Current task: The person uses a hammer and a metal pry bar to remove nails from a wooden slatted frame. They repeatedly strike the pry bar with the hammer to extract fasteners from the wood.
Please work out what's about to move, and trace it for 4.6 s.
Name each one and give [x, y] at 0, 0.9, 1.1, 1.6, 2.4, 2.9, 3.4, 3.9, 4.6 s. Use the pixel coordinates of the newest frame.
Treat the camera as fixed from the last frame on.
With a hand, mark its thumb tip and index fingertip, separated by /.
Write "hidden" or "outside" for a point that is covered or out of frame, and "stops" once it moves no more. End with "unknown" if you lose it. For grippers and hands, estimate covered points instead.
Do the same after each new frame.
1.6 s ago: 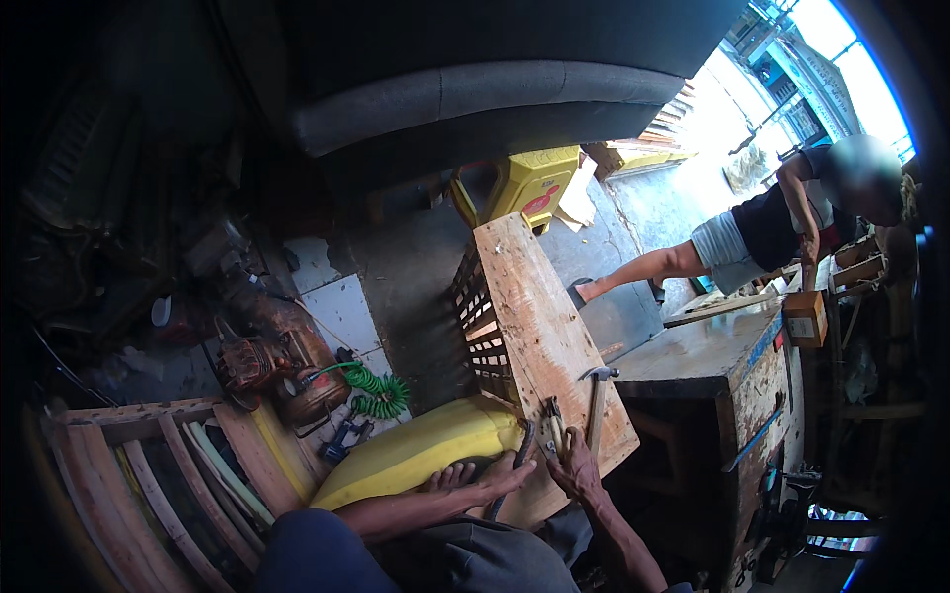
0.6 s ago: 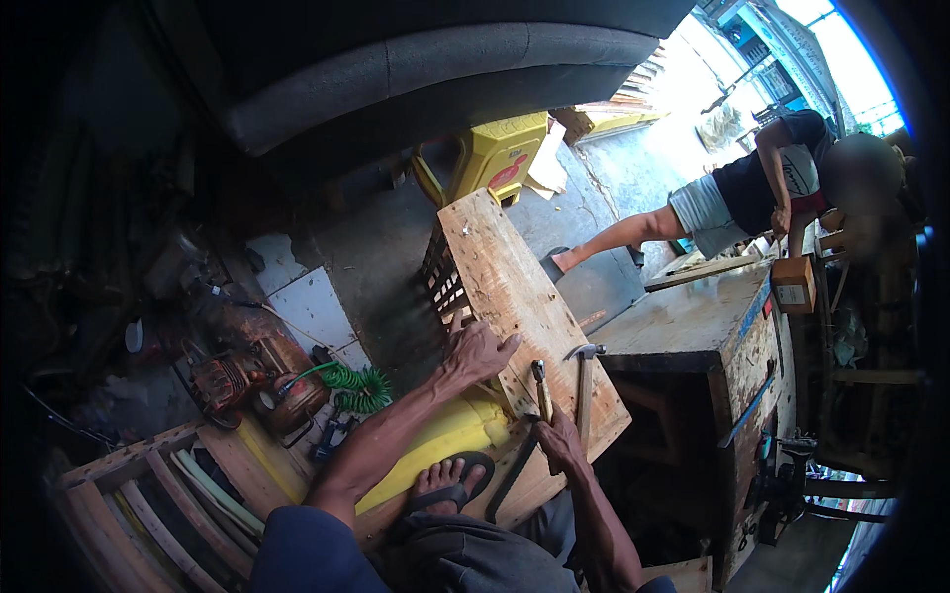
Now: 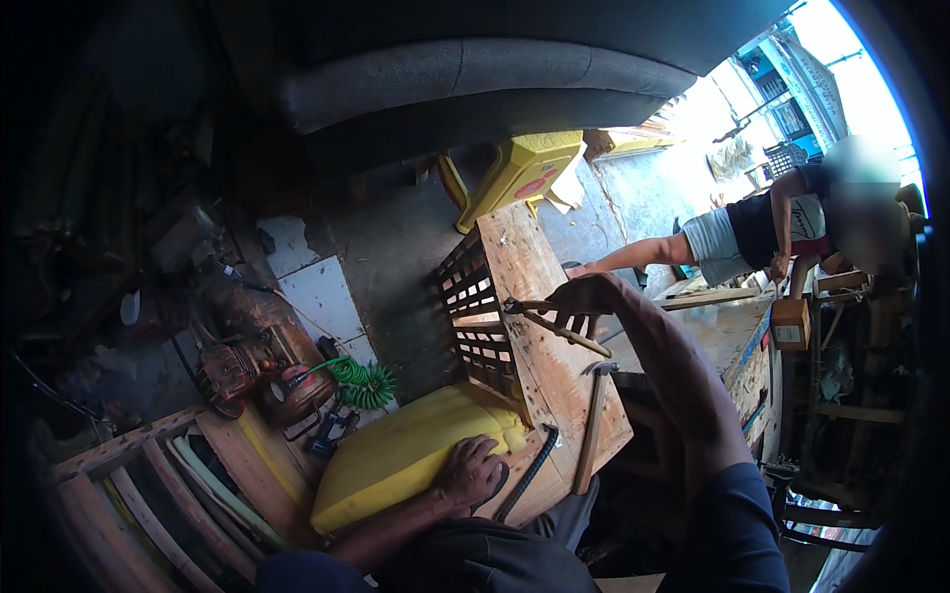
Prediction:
pincers with yellow handles: [552, 319] [561, 301] [559, 306] [534, 368] stops
claw hammer with wooden handle: [594, 420] [594, 420] [594, 420] [594, 420] [594, 420] [594, 420] [594, 420] [594, 420] [604, 170]
long blue hooked crowbar: [745, 435] [745, 435] [745, 435] [745, 435] [742, 398] [571, 319] [571, 316] [580, 331] [574, 328]
left hand: [500, 470]/[500, 460] [505, 480]/[501, 474] [505, 479]/[501, 473] [495, 479]/[493, 473] [579, 420]/[596, 396] [617, 355]/[615, 342] [620, 352]/[610, 341] [624, 361]/[618, 356] [625, 357]/[611, 351]
right hand: [558, 320]/[548, 315] [561, 311]/[577, 317] [564, 322]/[582, 326] [569, 402]/[574, 377] [718, 446]/[724, 438] [624, 377]/[618, 359] [624, 366]/[615, 344] [611, 403]/[628, 396] [631, 217]/[630, 226]

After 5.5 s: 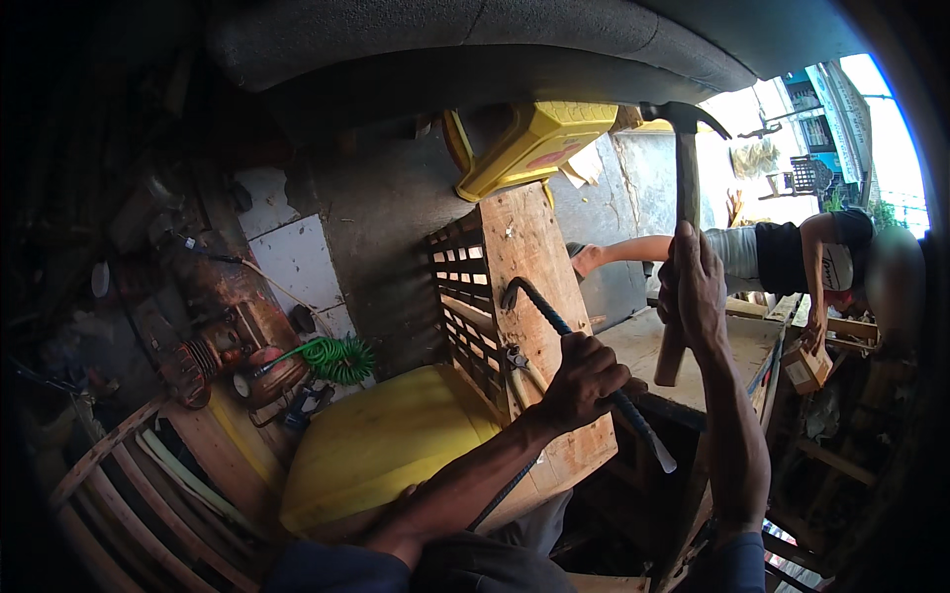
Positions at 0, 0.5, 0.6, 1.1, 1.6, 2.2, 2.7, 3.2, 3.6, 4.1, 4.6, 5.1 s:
claw hammer with wooden handle: [687, 219] [593, 297] [602, 282] [694, 235] [654, 384] [621, 474] [609, 492] [591, 509] [602, 479] [569, 459] [610, 425] [514, 413]
long blue hooked crowbar: [586, 357] [597, 368] [598, 366] [607, 363] [603, 457] [564, 502] [570, 487] [564, 481] stops
short dark blue pry bar: [505, 491] [505, 491] [505, 491] [505, 491] [505, 491] [505, 491] [505, 491] [512, 491] [569, 365] [474, 308] [512, 328] [508, 321]
left hand: [631, 394]/[618, 386] [628, 391]/[625, 385] [629, 389]/[625, 384] [634, 374]/[623, 372] [615, 509]/[599, 500] [529, 531]/[529, 526] [534, 510]/[539, 507] [460, 513]/[479, 496] [572, 364]/[553, 373] [462, 263]/[463, 310] [516, 288]/[500, 328] [537, 293]/[511, 327]
right hand: [657, 242]/[647, 274] [630, 280]/[633, 303] [616, 292]/[629, 314] [671, 224]/[659, 258] [644, 383]/[636, 402] [612, 479]/[602, 492] [599, 499]/[589, 512] [581, 512]/[572, 523] [587, 488]/[577, 498] [556, 470]/[550, 481] [585, 419]/[565, 417] [516, 408]/[497, 418]

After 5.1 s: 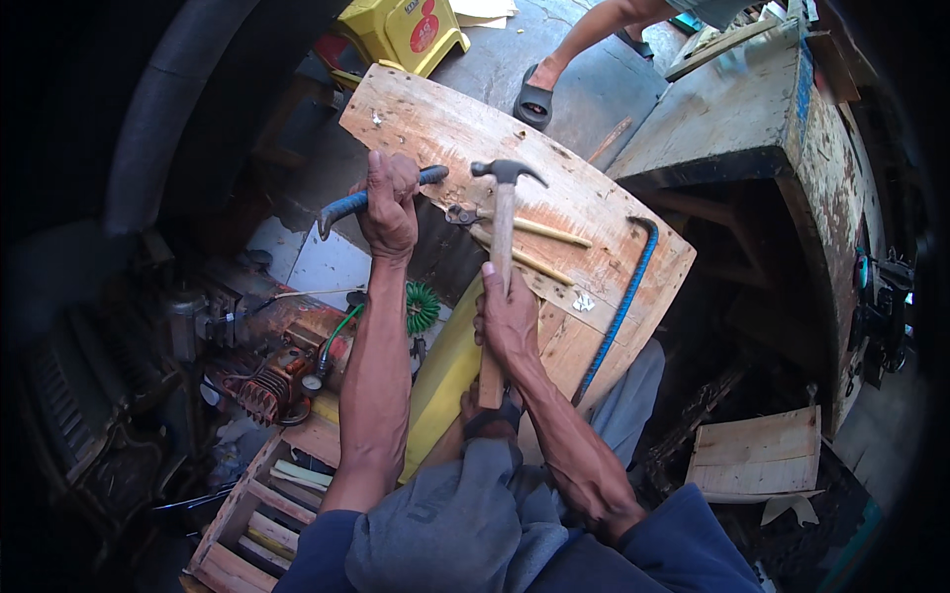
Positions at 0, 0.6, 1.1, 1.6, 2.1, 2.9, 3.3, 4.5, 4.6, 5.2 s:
pincers with yellow handles: [520, 239] [520, 239] [520, 239] [520, 239] [520, 239] [520, 239] [520, 239] [519, 198] [481, 218] [473, 242]
claw hammer with wooden handle: [500, 267] [487, 266] [526, 261] [570, 285] [528, 266] [574, 298] [627, 315] [607, 329] stops
short dark blue pry bar: [382, 191] [379, 175] [374, 182] [388, 179] [381, 182] [397, 188] [478, 229] [338, 356] [345, 343] [457, 271]
left hand: [372, 151]/[390, 194] [373, 137]/[388, 183] [370, 135]/[388, 181] [382, 136]/[401, 185] [382, 136]/[401, 182] [379, 136]/[398, 192] [550, 173]/[519, 218] [312, 304]/[350, 341] [300, 292]/[334, 329] [537, 268]/[532, 238]
right hand: [492, 260]/[492, 281] [486, 265]/[481, 273] [520, 264]/[501, 278] [526, 271]/[508, 277] [520, 264]/[504, 280] [552, 299]/[555, 306] [608, 318]/[606, 333] [559, 218]/[558, 200] [508, 257]/[513, 219] [563, 276]/[551, 217]

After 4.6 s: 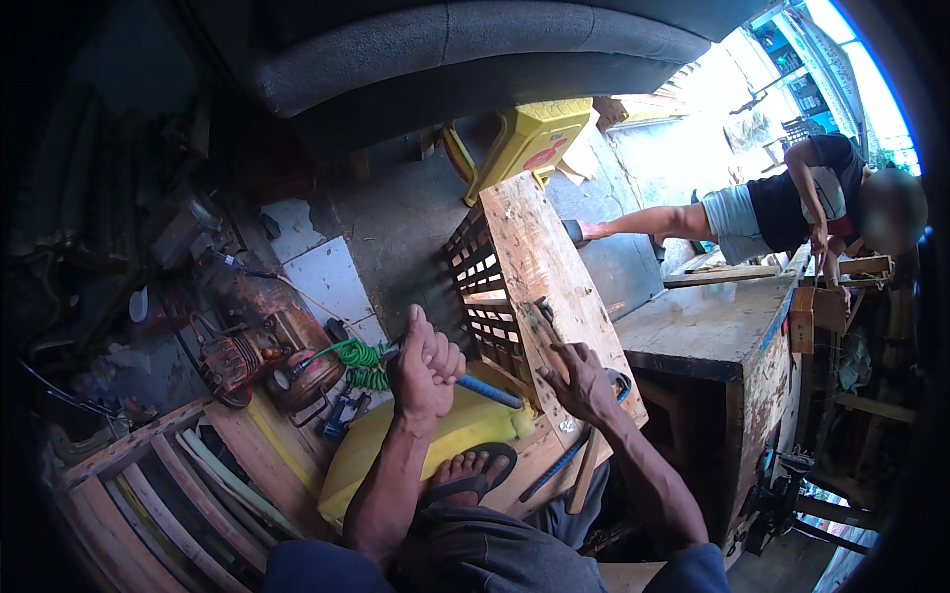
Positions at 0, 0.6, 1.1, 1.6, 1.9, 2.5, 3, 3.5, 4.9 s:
claw hammer with wooden handle: [592, 445] [592, 445] [603, 422] [663, 371] [699, 268] [672, 247] [699, 266] [651, 261] [655, 75]
short dark blue pry bar: [450, 377] [578, 367] [482, 223] [512, 227] [530, 231] [538, 237] [550, 243] [538, 241] [496, 215]
left hand: [409, 308]/[421, 358] [607, 385]/[592, 365] [489, 194]/[490, 231] [543, 215]/[527, 239] [570, 226]/[542, 242] [575, 231]/[549, 244] [587, 245]/[558, 250] [574, 239]/[545, 251] [526, 195]/[509, 225]
right hand: [547, 370]/[558, 345] [619, 395]/[631, 359] [587, 457]/[601, 441] [648, 415]/[661, 389] [690, 324]/[695, 291] [670, 311]/[681, 272] [691, 320]/[700, 298] [670, 297]/[685, 275] [628, 125]/[640, 137]

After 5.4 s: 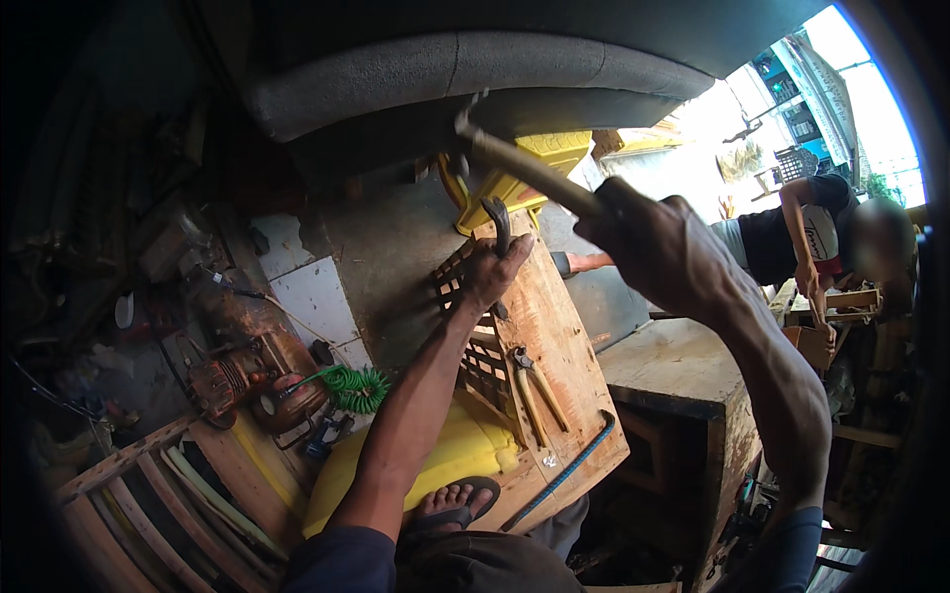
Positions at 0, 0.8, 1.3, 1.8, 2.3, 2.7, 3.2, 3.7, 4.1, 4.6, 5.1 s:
pincers with yellow handles: [534, 390] [534, 390] [534, 390] [534, 390] [534, 390] [526, 384] [553, 309] [548, 298] [545, 308] [535, 302] [527, 298]
claw hammer with wooden handle: [564, 193] [581, 208] [559, 393] [533, 384] [567, 424] stops
short dark blue pry bar: [499, 256] [493, 255] [495, 257] [447, 271] [412, 360] [462, 442] [500, 487] stops
left hand: [532, 238]/[517, 269] [522, 234]/[501, 266] [499, 175]/[495, 207] [399, 188]/[415, 204] [343, 286]/[364, 296] [433, 367]/[449, 384] [522, 438]/[518, 453] stops
right hand: [595, 232]/[616, 226] [597, 240]/[620, 237] [549, 397]/[543, 414] [512, 388]/[508, 398] [568, 434]/[575, 434] [526, 415]/[539, 389] [559, 316]/[552, 304] [562, 310]/[558, 296] [561, 322]/[552, 292] [556, 323]/[545, 294] [545, 320]/[538, 290]

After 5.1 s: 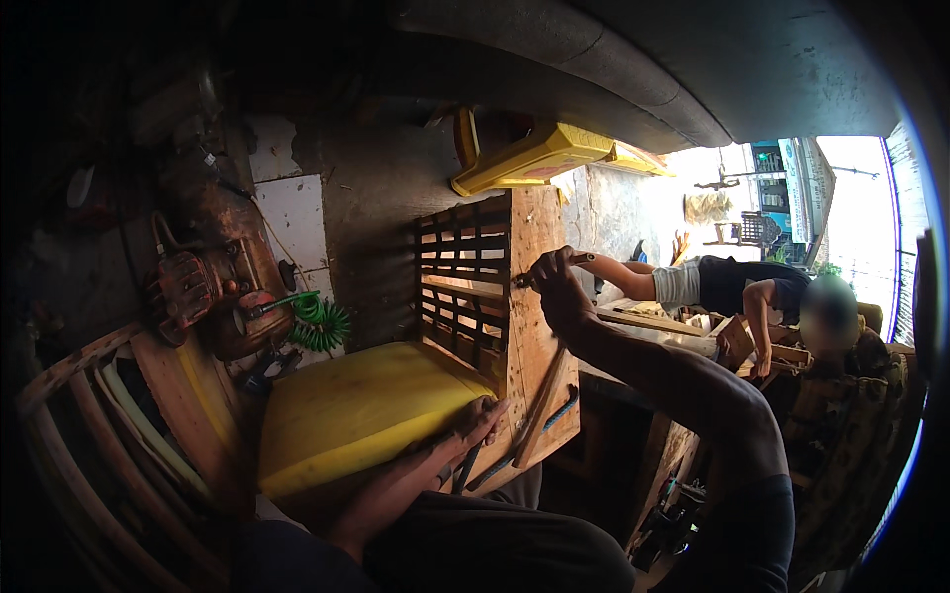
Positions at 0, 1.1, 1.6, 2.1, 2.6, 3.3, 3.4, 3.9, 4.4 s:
pincers with yellow handles: [551, 270] [552, 279] [546, 309] [568, 309] [554, 313] [548, 324] [555, 316] [540, 317] [530, 322]
right hand: [555, 294]/[554, 266] [567, 289]/[570, 284] [564, 321]/[569, 320] [570, 334]/[577, 336] [535, 348]/[558, 344] [548, 349]/[542, 346] [560, 329]/[549, 331] [530, 340]/[537, 350] [523, 344]/[519, 355]

